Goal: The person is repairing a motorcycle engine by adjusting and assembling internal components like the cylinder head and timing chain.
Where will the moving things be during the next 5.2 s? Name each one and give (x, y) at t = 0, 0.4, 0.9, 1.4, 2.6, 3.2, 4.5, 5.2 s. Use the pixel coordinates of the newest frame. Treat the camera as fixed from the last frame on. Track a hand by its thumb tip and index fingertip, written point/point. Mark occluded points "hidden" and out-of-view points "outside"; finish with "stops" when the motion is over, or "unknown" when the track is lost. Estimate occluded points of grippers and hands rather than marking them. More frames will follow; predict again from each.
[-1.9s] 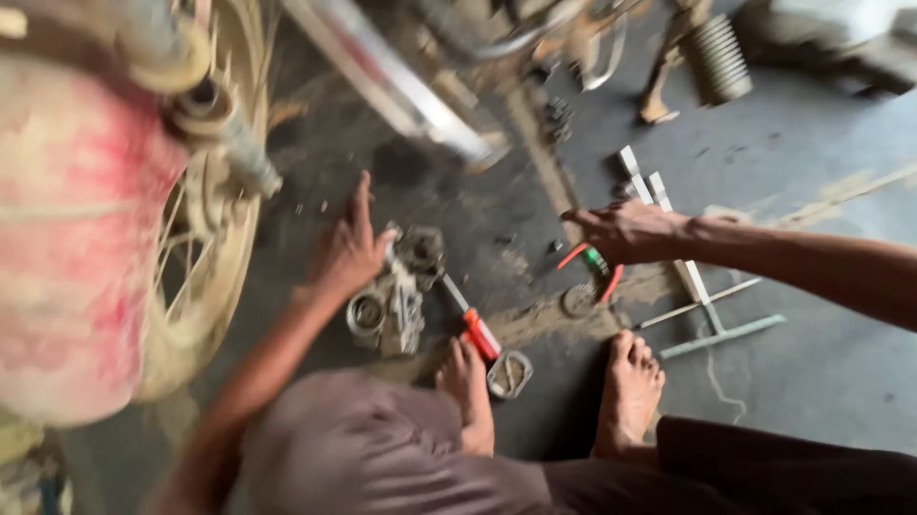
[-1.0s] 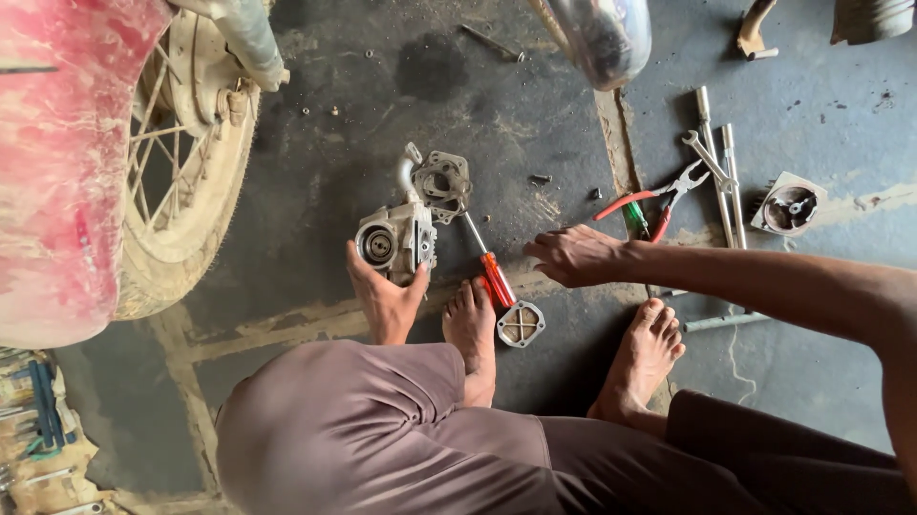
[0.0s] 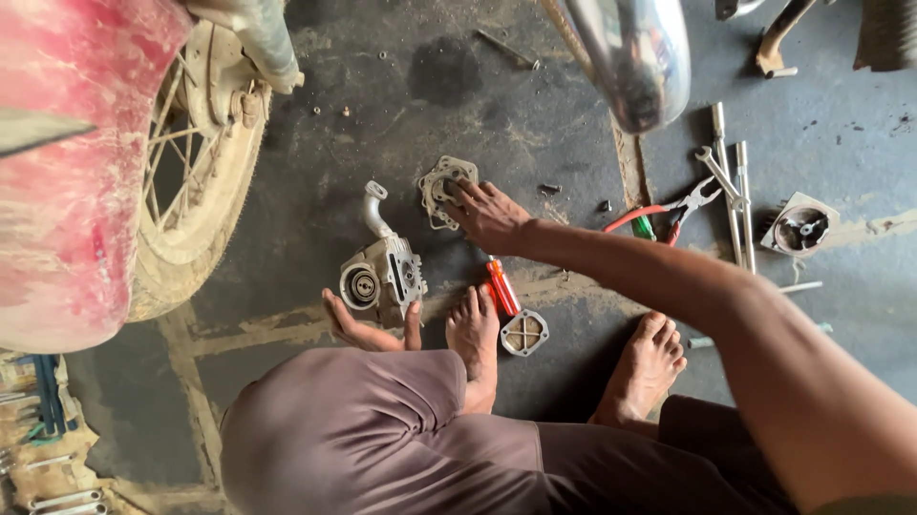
aluminium cylinder head with intake pipe: (383, 279) (385, 296) (382, 304) stops
thin grey cylinder gasket: (447, 189) (449, 202) (493, 190) (488, 176) (484, 136) (513, 121) (503, 143) (493, 171)
metal head gasket with round bore: hidden hidden hidden (454, 188) (489, 178) (475, 173) (449, 189) (473, 204)
left hand: (416, 311)/(362, 291) (433, 309)/(393, 288) (481, 216)/(475, 201) (444, 203)/(439, 192) (467, 185)/(459, 158) (457, 184)/(451, 163) (429, 189)/(418, 168) (461, 188)/(452, 173)
right hand: (467, 238)/(443, 200) (466, 231)/(452, 209) (517, 172)/(511, 174) (522, 171)/(514, 181) (533, 132)/(524, 135) (543, 141)/(552, 122) (534, 132)/(540, 99) (527, 165)/(529, 139)

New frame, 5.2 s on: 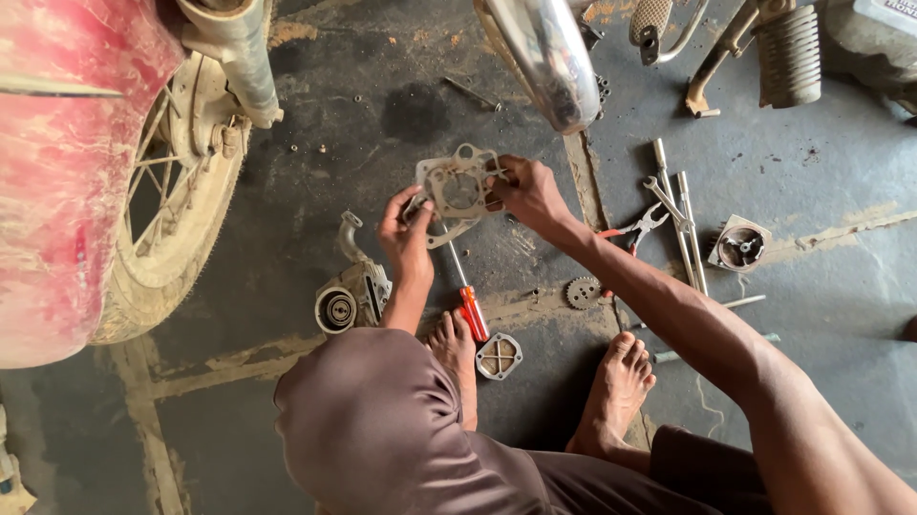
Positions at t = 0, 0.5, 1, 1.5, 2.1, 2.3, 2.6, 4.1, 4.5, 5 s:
thin grey cylinder gasket: (458, 185) (446, 159) (403, 124) (424, 9) hidden hidden hidden outside outside outside
metal head gasket with round bore: (441, 217) (461, 225) (454, 242) stops
square open cover gasket: (447, 226) (455, 237) (445, 255) stops
left hand: (430, 207)/(421, 193) (436, 217)/(431, 203) (358, 111)/(348, 95) outside outside outside outside outside outside outside
right hand: (489, 183)/(490, 161) (486, 155)/(463, 144) (452, 132)/(462, 88) (446, 66)/(460, 18) (451, 11)/outside (456, 104)/(464, 80) (472, 174)/(473, 165) (488, 188)/(479, 184) stops

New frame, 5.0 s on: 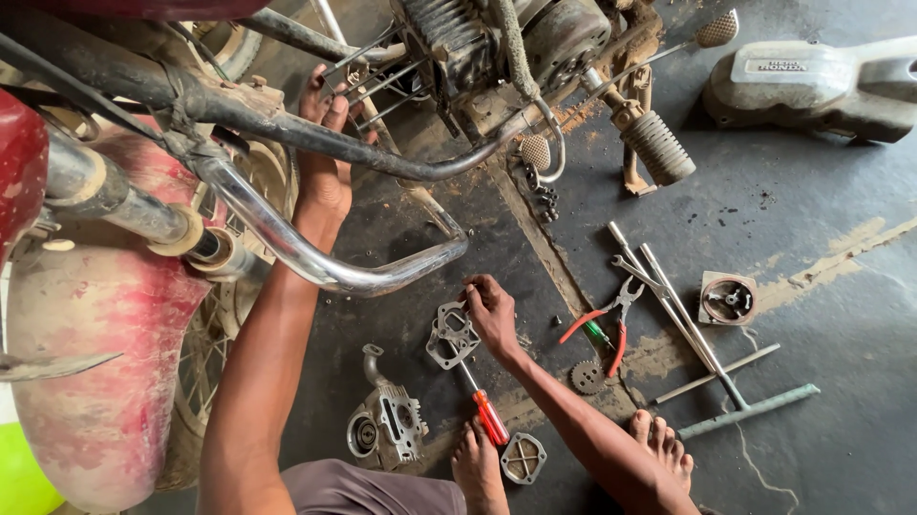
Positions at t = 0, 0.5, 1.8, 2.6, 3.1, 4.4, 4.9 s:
thin grey cylinder gasket: (334, 89) (338, 81) (347, 77) (385, 70) (406, 81) (409, 76) hidden
left hand: (343, 104)/(318, 69) (343, 99)/(321, 66) (351, 91)/(333, 59) (380, 65)/(374, 52) (385, 66)/(379, 48) (415, 120)/(376, 85) (398, 108)/(385, 94)
right hand: (471, 284)/(465, 281) (473, 283)/(466, 281) (477, 286)/(471, 283) (485, 284)/(478, 282) (451, 138)/(459, 116) (421, 122)/(426, 86) (427, 105)/(434, 85)

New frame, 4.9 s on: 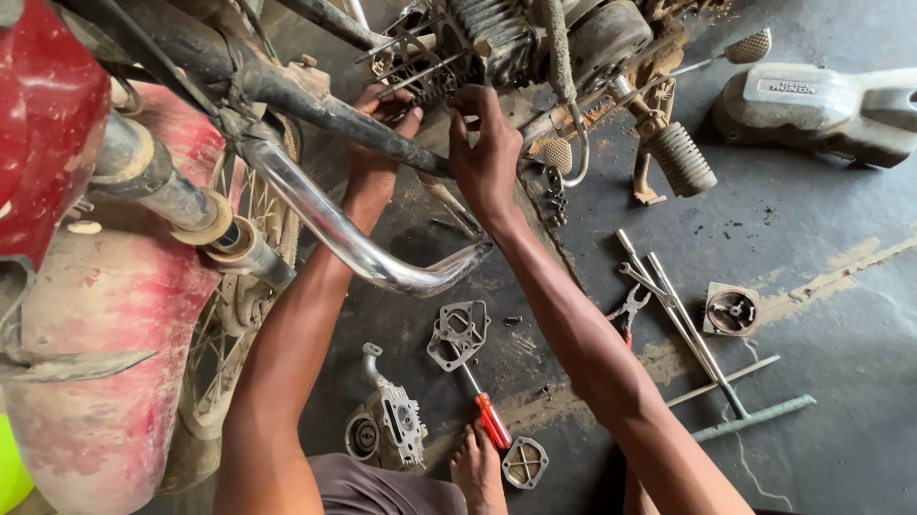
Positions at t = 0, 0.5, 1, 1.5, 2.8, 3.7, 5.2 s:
left hand: (420, 111)/(408, 96) (414, 121)/(391, 87) (415, 120)/(388, 86) (418, 123)/(395, 88) (429, 78)/(437, 55) (398, 178)/(392, 147) (386, 146)/(383, 133)
right hand: (452, 110)/(462, 91) (460, 104)/(467, 97) (467, 98)/(474, 93) (476, 101)/(486, 100) (424, 147)/(430, 113) (421, 151)/(430, 115) (510, 161)/(507, 143)

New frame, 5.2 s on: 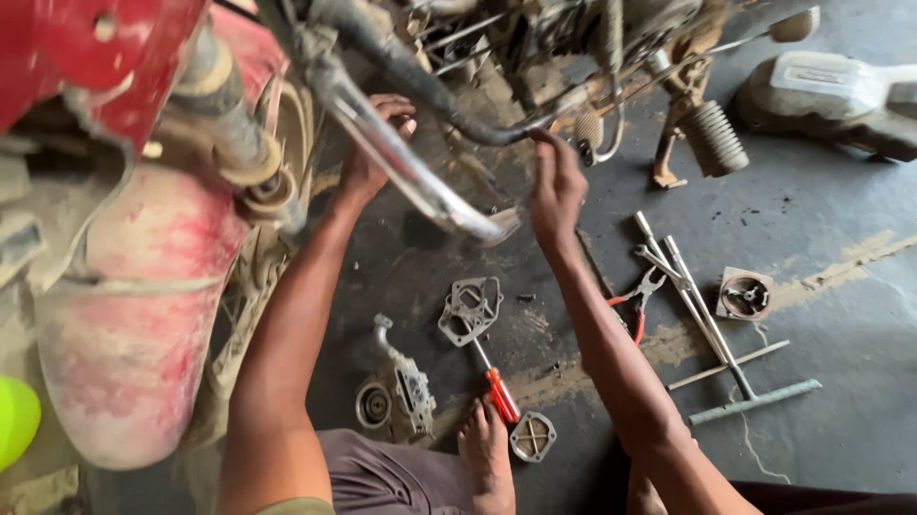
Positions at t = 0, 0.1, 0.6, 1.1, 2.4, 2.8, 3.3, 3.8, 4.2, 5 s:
metal head gasket with round bore: (474, 305) (474, 305) (474, 305) (465, 294) hidden hidden (382, 53) (394, 46) (395, 50) (402, 41)
left hand: (412, 122)/(408, 108) (408, 143)/(397, 114) (408, 202)/(408, 172) (408, 205)/(403, 175) (403, 135)/(416, 135) (361, 49)/(373, 44) (339, 33)/(374, 13) (356, 23)/(371, 8) (328, 24)/(367, 11) (342, 26)/(363, 12)
right hand: (542, 147)/(538, 128) (558, 177)/(555, 162) (477, 288)/(476, 269) (484, 291)/(487, 251) (502, 224)/(497, 224) (535, 207)/(525, 198) (478, 102)/(480, 82) (434, 103)/(424, 86) (435, 104)/(405, 109) (428, 108)/(401, 108)

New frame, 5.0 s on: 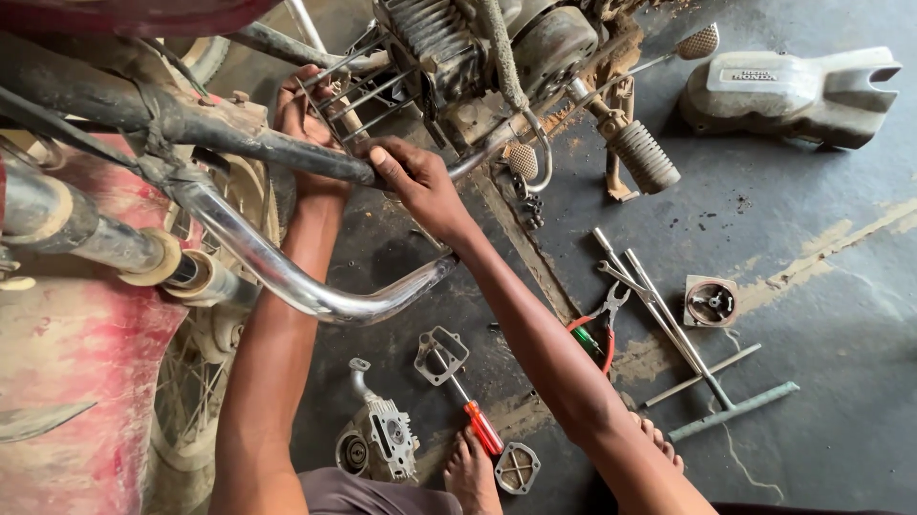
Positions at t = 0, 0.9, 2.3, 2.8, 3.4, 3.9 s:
metal head gasket with round bore: (325, 110) (328, 106) (332, 95) (353, 89) (382, 86) (386, 83)
left hand: (291, 89)/(309, 74) (297, 98)/(319, 75) (310, 101)/(311, 62) (356, 105)/(332, 61) (389, 115)/(354, 65) (396, 122)/(352, 63)
right hand: (376, 155)/(356, 156) (365, 160)/(344, 133) (369, 148)/(351, 112) (412, 154)/(406, 121) (425, 145)/(426, 124) (415, 151)/(418, 111)

